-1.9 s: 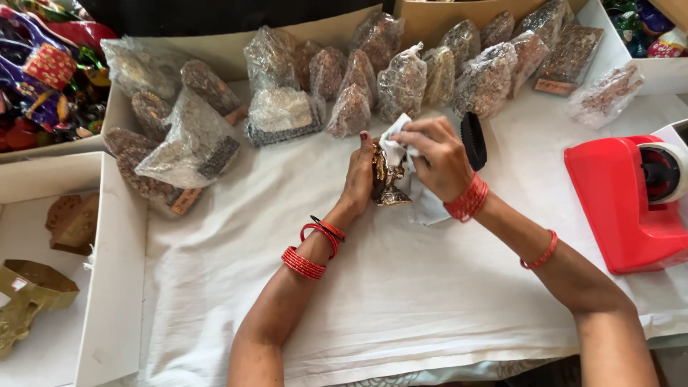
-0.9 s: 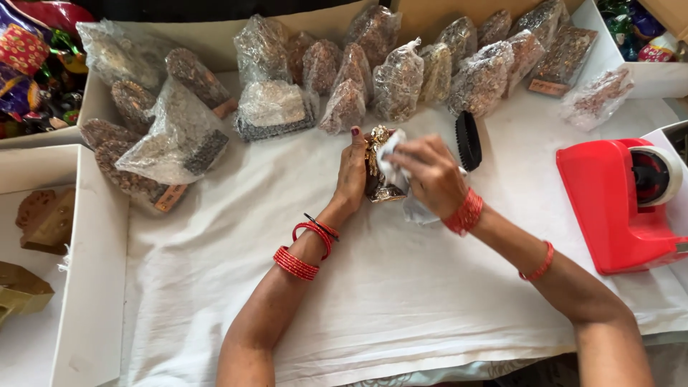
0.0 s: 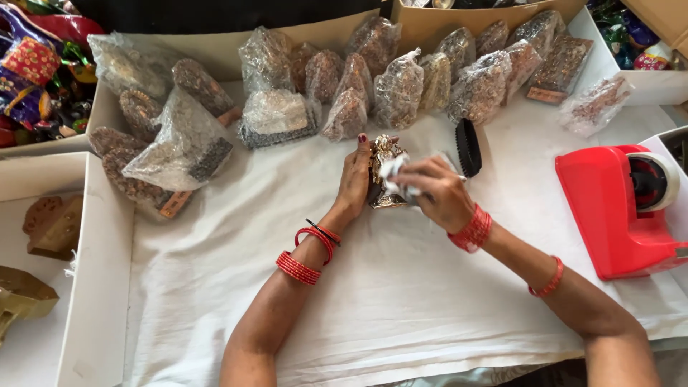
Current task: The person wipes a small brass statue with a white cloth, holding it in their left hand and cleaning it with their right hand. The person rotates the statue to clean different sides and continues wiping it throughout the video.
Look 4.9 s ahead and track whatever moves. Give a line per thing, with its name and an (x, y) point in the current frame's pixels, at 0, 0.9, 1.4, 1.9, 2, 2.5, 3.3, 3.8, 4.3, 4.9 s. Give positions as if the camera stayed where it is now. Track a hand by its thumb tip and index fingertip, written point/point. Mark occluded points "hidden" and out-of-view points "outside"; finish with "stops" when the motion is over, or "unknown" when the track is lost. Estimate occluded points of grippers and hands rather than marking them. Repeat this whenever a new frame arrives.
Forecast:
small brass statue: (384, 172) (385, 176) (384, 179) (385, 179) (385, 192) (380, 168) (384, 183) (385, 184) (386, 190) (381, 177)
white wiping cloth: (400, 177) (415, 187) (415, 186) (416, 185) (415, 154) (425, 159) (412, 187) (411, 190) (407, 168) (408, 178)
left hand: (361, 136)/(393, 143) (351, 134)/(389, 134) (347, 137)/(390, 141) (346, 138)/(391, 142) (344, 135)/(393, 139) (338, 127)/(397, 132) (338, 133)/(389, 140) stops
right hand: (413, 183)/(395, 175) (392, 159)/(381, 154) (389, 155)/(377, 151) (391, 152)/(378, 146) (388, 169)/(374, 166) (382, 176)/(365, 171) (385, 165)/(373, 161) (386, 158)/(374, 154) (393, 175)/(379, 169) (410, 189)/(388, 187)

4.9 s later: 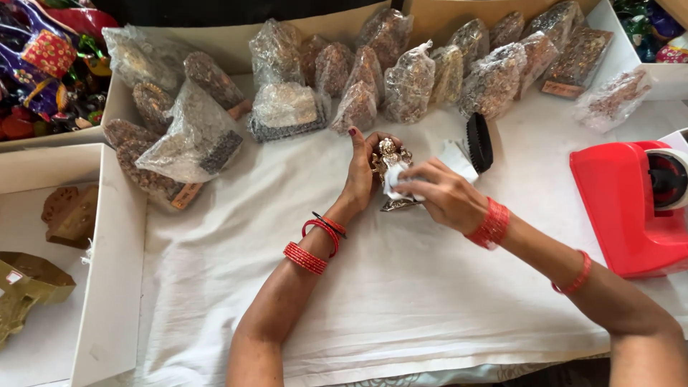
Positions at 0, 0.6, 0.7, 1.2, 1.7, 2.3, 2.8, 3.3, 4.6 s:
small brass statue: (391, 172) (394, 173) (395, 172) (393, 171) (389, 158) (390, 176) (389, 167) (385, 165) (385, 174)
white wiping cloth: (419, 174) (425, 175) (426, 174) (430, 170) (434, 158) (410, 169) (419, 170) (419, 172) (405, 150)
left hand: (349, 130)/(396, 143) (352, 130)/(399, 143) (354, 130)/(400, 143) (354, 130)/(397, 143) (353, 125)/(395, 139) (350, 125)/(395, 138) (348, 123)/(391, 135) stops
right hand: (420, 185)/(398, 183) (423, 188)/(399, 185) (422, 191)/(400, 185) (410, 186)/(393, 186) (396, 184)/(386, 184) (395, 174)/(382, 169) (414, 184)/(399, 176) (410, 188)/(403, 177) (399, 150)/(394, 138)

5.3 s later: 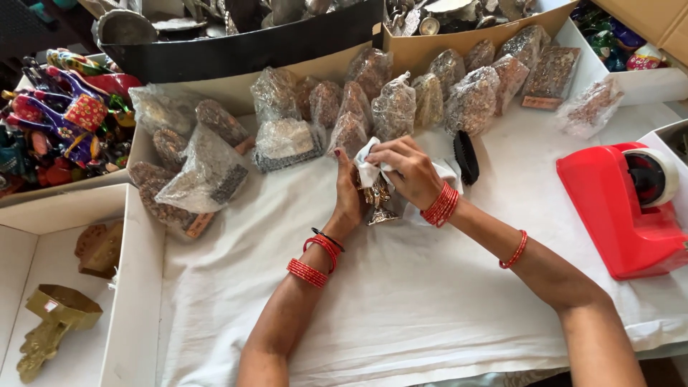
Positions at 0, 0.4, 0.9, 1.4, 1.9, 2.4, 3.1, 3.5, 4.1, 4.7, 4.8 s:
small brass statue: (377, 193) (376, 189) (376, 178) (378, 177) (381, 182) (384, 194) (383, 199) (381, 190) (381, 180) (388, 192) (387, 192)
white wiping cloth: (382, 164) (400, 183) (405, 178) (411, 181) (415, 179) (410, 176) (399, 186) (419, 181) (423, 184) (430, 188) (430, 187)
left hand: (335, 149)/(375, 149) (336, 149)/(373, 155) (337, 145)/(376, 153) (335, 148)/(378, 159) (337, 145)/(386, 162) (336, 145)/(389, 159) (337, 148)/(385, 165) (338, 146)/(385, 163) (366, 163)/(388, 162) (394, 166)/(400, 172) (395, 166)/(401, 172)
right hand: (387, 171)/(371, 163) (383, 185)/(366, 188) (379, 192)/(367, 189) (382, 198)/(370, 199) (382, 206)/(369, 207) (382, 196)/(367, 198) (396, 196)/(383, 195) (391, 206)/(377, 205) (393, 219)/(378, 217) (389, 231)/(378, 224) (391, 226)/(379, 220)

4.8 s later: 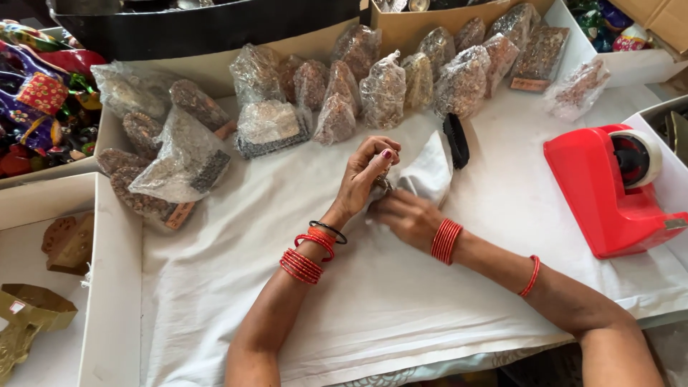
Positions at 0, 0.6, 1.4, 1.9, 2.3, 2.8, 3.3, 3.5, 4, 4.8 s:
small brass statue: (381, 182) (381, 177) (382, 176) (377, 181) (378, 174) (378, 173) (377, 172) (377, 174) (379, 170) (374, 159)
white wiping cloth: (425, 174) (422, 172) (425, 171) (423, 166) (421, 160) (403, 179) (400, 179) (425, 175) (428, 173) (411, 163)
left hand: (388, 153)/(395, 159) (388, 151)/(395, 157) (386, 150)/(393, 155) (383, 149)/(391, 153) (379, 147)/(382, 154) (377, 146)/(375, 158) (375, 144)/(372, 158) (376, 145)/(372, 159) (379, 151)/(380, 154) (385, 155)/(370, 140)
right hand: (385, 215)/(373, 210) (390, 208)/(383, 200) (388, 211)/(381, 201) (389, 208)/(380, 198) (397, 190)/(391, 180) (400, 187)/(393, 177) (404, 184)/(390, 177) (385, 212)/(373, 209) (387, 207)/(377, 205) (411, 167)/(402, 156)

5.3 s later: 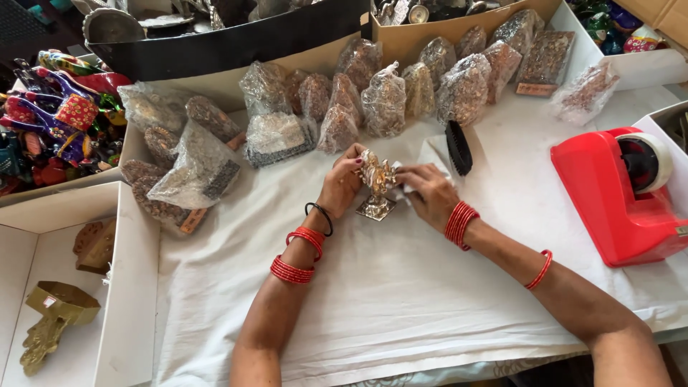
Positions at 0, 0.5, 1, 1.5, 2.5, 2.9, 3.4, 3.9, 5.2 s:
small brass statue: (376, 185) (381, 210) (382, 205) (393, 208) (381, 199) (358, 181) (374, 178) (377, 182) (378, 183)
white wiping cloth: (417, 167) (416, 167) (415, 165) (420, 162) (407, 170) (404, 184) (403, 178) (403, 175) (400, 201)
left hand: (361, 158)/(370, 158) (367, 176)/(361, 168) (401, 204)/(369, 171) (394, 214)/(395, 171) (393, 199)/(394, 175) (363, 168)/(366, 158) (381, 175)/(381, 161) (380, 174)/(382, 163) (376, 172)/(391, 171)
right hand: (407, 190)/(398, 176) (397, 206)/(383, 190) (396, 205)/(383, 186) (403, 196)/(396, 174) (411, 176)/(412, 161) (386, 209)/(383, 192) (394, 207)/(388, 188) (394, 206)/(392, 189) (391, 226)/(377, 218)

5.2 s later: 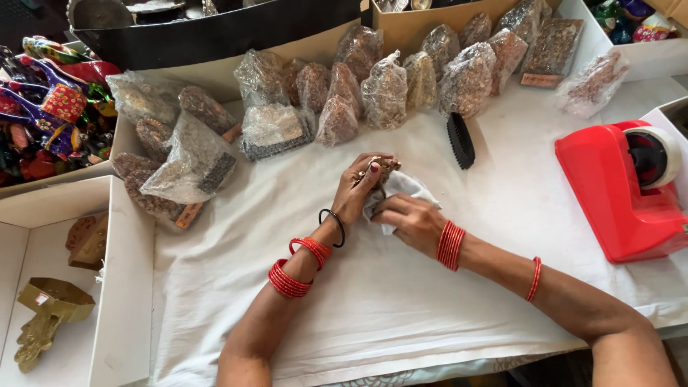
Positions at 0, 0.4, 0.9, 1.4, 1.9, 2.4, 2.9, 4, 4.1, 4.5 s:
small brass statue: (380, 175) (376, 182) (366, 172) (386, 196) (385, 203) (385, 210) (386, 209) (379, 191) (383, 208) (381, 190)
white wiping cloth: (402, 193) (404, 186) (391, 191) (393, 183) (393, 183) (392, 186) (390, 188) (389, 194) (390, 189) (392, 198)
left hand: (377, 164)/(393, 163) (375, 164)/(394, 162) (343, 144)/(382, 148) (352, 158)/(402, 170) (361, 164)/(400, 168) (358, 165)/(405, 167) (355, 164)/(406, 171) (350, 161)/(405, 173) (355, 165)/(406, 174) (352, 160)/(406, 174)
right hand: (393, 219)/(379, 211) (396, 204)/(392, 191) (400, 203)/(401, 189) (401, 203)/(385, 201) (408, 201)/(389, 194) (403, 201)/(389, 197) (405, 203)/(389, 197) (396, 214)/(384, 213) (394, 206)/(386, 203) (404, 212)/(386, 212)

